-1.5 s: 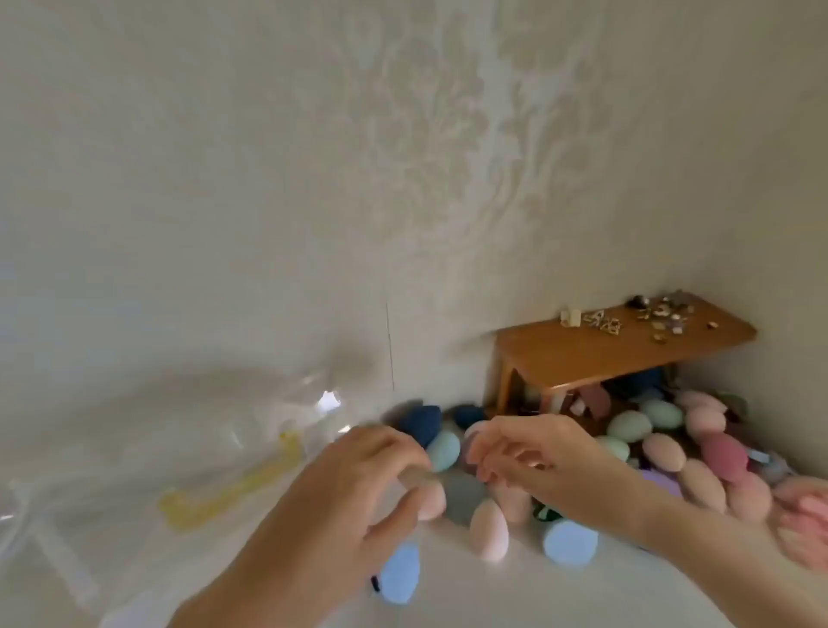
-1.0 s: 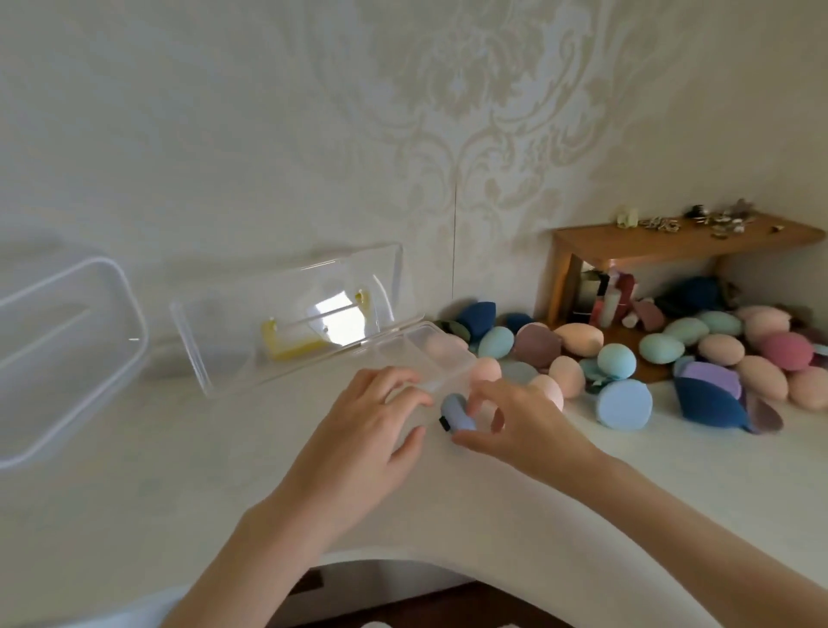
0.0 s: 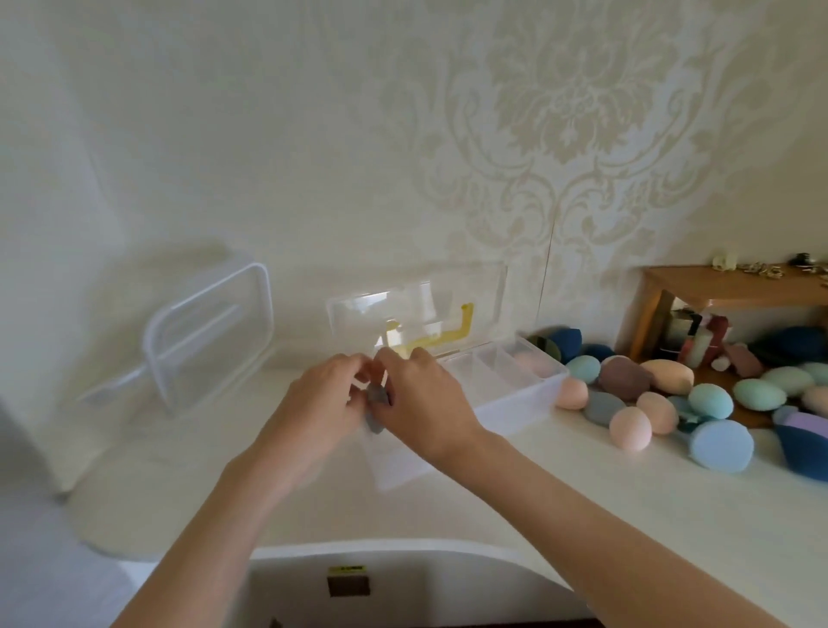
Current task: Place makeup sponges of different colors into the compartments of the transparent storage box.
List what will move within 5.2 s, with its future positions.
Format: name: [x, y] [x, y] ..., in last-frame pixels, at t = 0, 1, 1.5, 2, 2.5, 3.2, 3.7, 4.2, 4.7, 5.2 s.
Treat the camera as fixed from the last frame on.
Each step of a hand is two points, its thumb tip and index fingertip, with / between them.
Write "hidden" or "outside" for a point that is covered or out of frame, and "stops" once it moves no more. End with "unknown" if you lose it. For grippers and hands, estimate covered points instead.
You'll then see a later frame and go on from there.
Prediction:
light blue flat puff with black ribbon: [375, 405] hidden hidden hidden [384, 454] hidden hidden hidden hidden hidden
dark olive flat puff: [549, 347] [548, 346] [396, 396] [381, 425] stops
grey-green flat puff: [603, 408] [603, 408] [603, 408] [603, 408] [597, 411] [431, 356] [387, 405] [393, 418] stops
brown flat puff: [624, 378] [624, 378] [624, 378] [624, 378] [624, 378] [624, 378] [624, 378] [621, 378] [619, 379] [429, 371]
left hand: [353, 386]/[377, 375] [361, 407]/[369, 391] [370, 413]/[372, 397] [382, 407]/[380, 386] [434, 398]/[441, 382] [371, 400]/[402, 409] [361, 406]/[386, 417] [435, 356]/[451, 361] [509, 381]/[521, 378] [373, 386]/[391, 394]
right hand: [375, 390]/[375, 372] [566, 349]/[534, 352] [403, 379]/[400, 362] [393, 397]/[364, 388] [606, 392]/[608, 386] [441, 349]/[453, 332] [368, 395]/[387, 378] [540, 316]/[524, 323] [632, 372]/[622, 357] [431, 360]/[441, 341]

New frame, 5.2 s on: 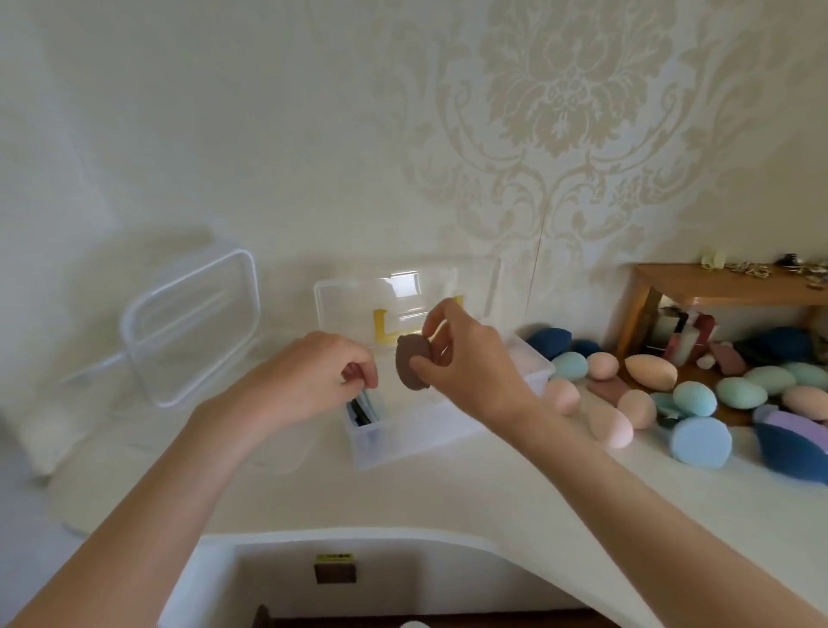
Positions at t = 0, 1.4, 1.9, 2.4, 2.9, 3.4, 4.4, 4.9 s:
brown flat puff: [413, 361] [394, 407] [394, 407] [394, 407] [394, 407] [394, 407] [394, 407] hidden
dusty rose flat puff: [608, 390] hidden hidden [410, 368] [399, 403] [399, 403] [399, 403] hidden
grey-green flat puff: [665, 403] [665, 403] [665, 403] [665, 403] [665, 403] [615, 385] [504, 345] [405, 361]
left hand: [357, 376]/[376, 384] [433, 369]/[442, 364] [454, 382]/[461, 378] [373, 388]/[396, 398] [386, 371]/[404, 380] [488, 375]/[499, 382] [421, 353]/[443, 367] [384, 392]/[416, 409]
right hand: [415, 351]/[426, 332] [536, 322]/[521, 329] [607, 361]/[613, 366] [408, 345]/[419, 367] [409, 361]/[412, 361] [658, 391]/[663, 388] [508, 322]/[509, 310] [412, 341]/[418, 347]

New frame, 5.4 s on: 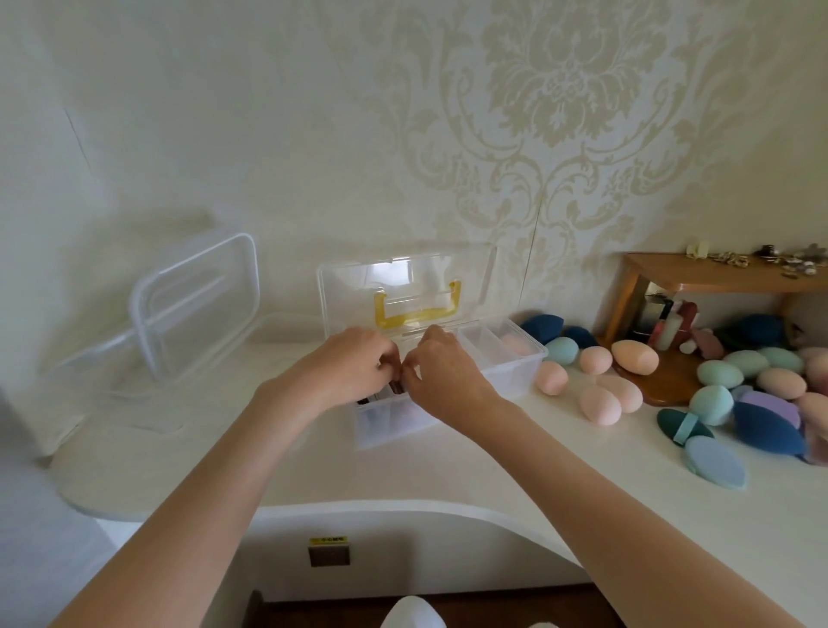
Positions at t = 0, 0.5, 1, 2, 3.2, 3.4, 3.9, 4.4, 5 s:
clear storage box with yellow handle: [427, 360] [427, 360] [427, 360] [427, 360] [446, 359] [447, 359] [445, 358] stops
pale teal puff with ribbon: hidden hidden hidden hidden hidden hidden hidden [491, 294] [435, 368]
left hand: [380, 364]/[398, 375] [483, 358]/[495, 366] [476, 358]/[489, 365] [447, 348]/[453, 347] [492, 379]/[499, 381] [495, 383]/[500, 383] [481, 381]/[488, 381] [424, 349]/[437, 357] [419, 362]/[436, 367]
right hand: [406, 357]/[398, 369] [650, 369]/[652, 379] [654, 344]/[674, 360] [493, 311]/[482, 319] [613, 324]/[590, 321] [590, 354]/[577, 357] [548, 329]/[526, 332] [499, 277]/[491, 265] [441, 342]/[432, 352]

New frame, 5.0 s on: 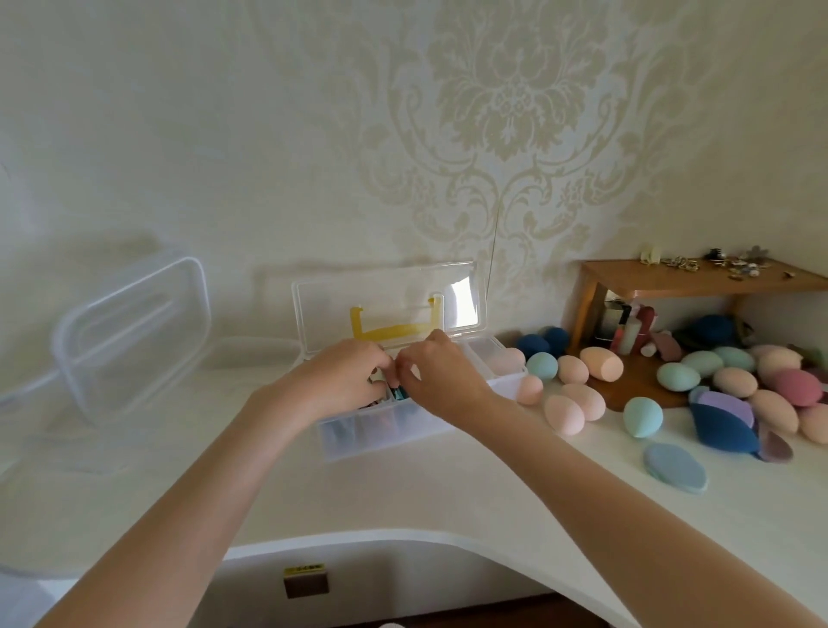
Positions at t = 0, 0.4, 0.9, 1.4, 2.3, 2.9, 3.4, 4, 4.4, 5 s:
mauve flat puff: [774, 445] [774, 445] [769, 442] [573, 314] [419, 358] [417, 372] [415, 382] stops
blue-grey puff with dark ribbon: [699, 395] [699, 395] [699, 395] [699, 395] [699, 395] [699, 395] [699, 395] [708, 393] [603, 321] hidden
left hand: [381, 381]/[400, 384] [505, 358]/[522, 366] [627, 410]/[639, 418] [497, 360]/[513, 364] [382, 369]/[411, 377] [424, 350]/[446, 359] [615, 386]/[626, 393] [617, 388]/[629, 398] [517, 359]/[535, 367] [401, 354]/[424, 352]
right hand: [403, 359]/[396, 369] [585, 328]/[561, 335] [745, 446]/[760, 425] [561, 299]/[571, 277] [416, 345]/[434, 340] [461, 331]/[456, 338] [738, 400]/[719, 404] [713, 391]/[709, 385] [612, 310]/[604, 301] [435, 352]/[428, 363]

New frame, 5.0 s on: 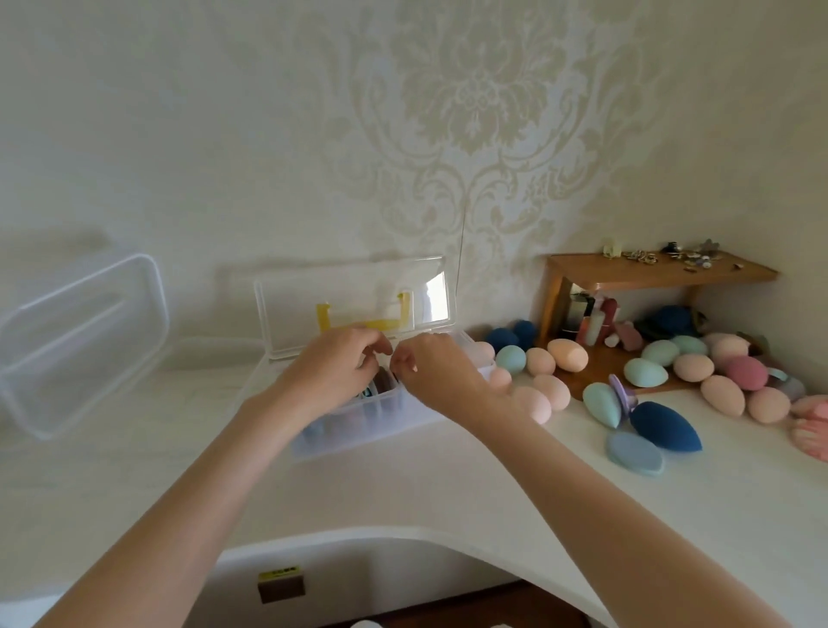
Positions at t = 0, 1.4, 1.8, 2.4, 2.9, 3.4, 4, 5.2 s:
purple flat puff: [620, 395] [442, 337] [427, 349] [397, 377] [401, 379] stops
dusty pink puff with ribbon: [629, 335] [629, 335] [629, 335] [629, 335] [630, 332] [631, 329] [459, 323] [422, 369]
left hand: [369, 351]/[392, 348] [393, 365]/[427, 370] [380, 363]/[414, 367] [379, 368]/[411, 377] [498, 339]/[514, 346] [557, 356]/[568, 364] [408, 346]/[426, 356] [595, 369]/[608, 374]
right hand: [403, 348]/[397, 359] [454, 323]/[455, 310] [437, 335]/[441, 327] [406, 343]/[408, 351] [606, 311]/[593, 321] [636, 317]/[636, 333] [459, 302]/[469, 296] [732, 366]/[722, 360]

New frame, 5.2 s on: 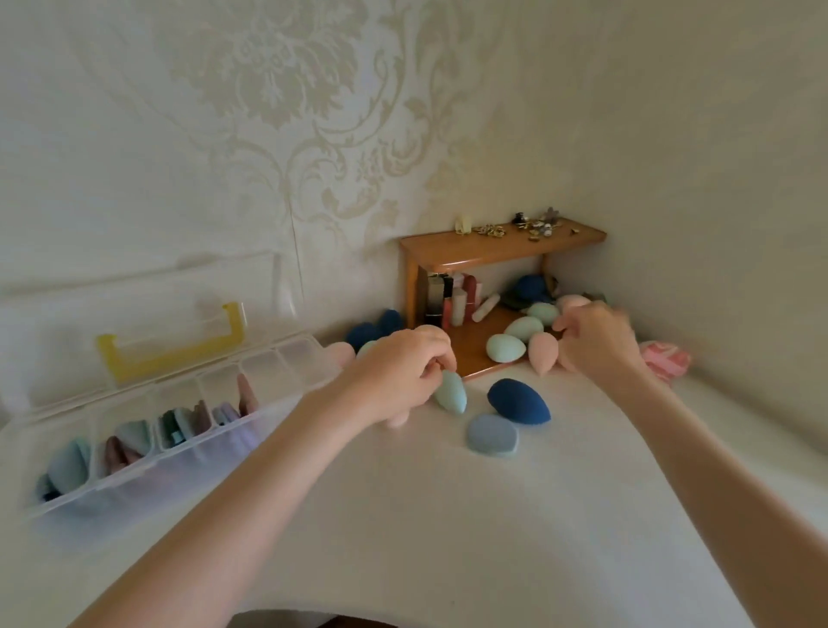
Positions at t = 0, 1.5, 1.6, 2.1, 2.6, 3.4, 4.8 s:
pink marbled puff: [666, 359] [666, 359] [666, 359] [666, 359] [558, 352] [317, 338] hidden
peach egg-shaped sponge: [638, 353] [638, 353] [638, 353] [638, 353] [638, 353] [638, 353] [448, 368]
left hand: [443, 357]/[458, 360] [203, 399]/[243, 396] [204, 397]/[235, 408] [311, 359]/[340, 360] [514, 369]/[529, 374] [244, 368]/[273, 364] [281, 379]/[309, 369]
right hand: [572, 329]/[566, 324] [272, 361]/[269, 381] [276, 363]/[264, 378] [383, 324]/[350, 321] [659, 369]/[659, 345] [324, 332]/[321, 335] [405, 281]/[420, 345]

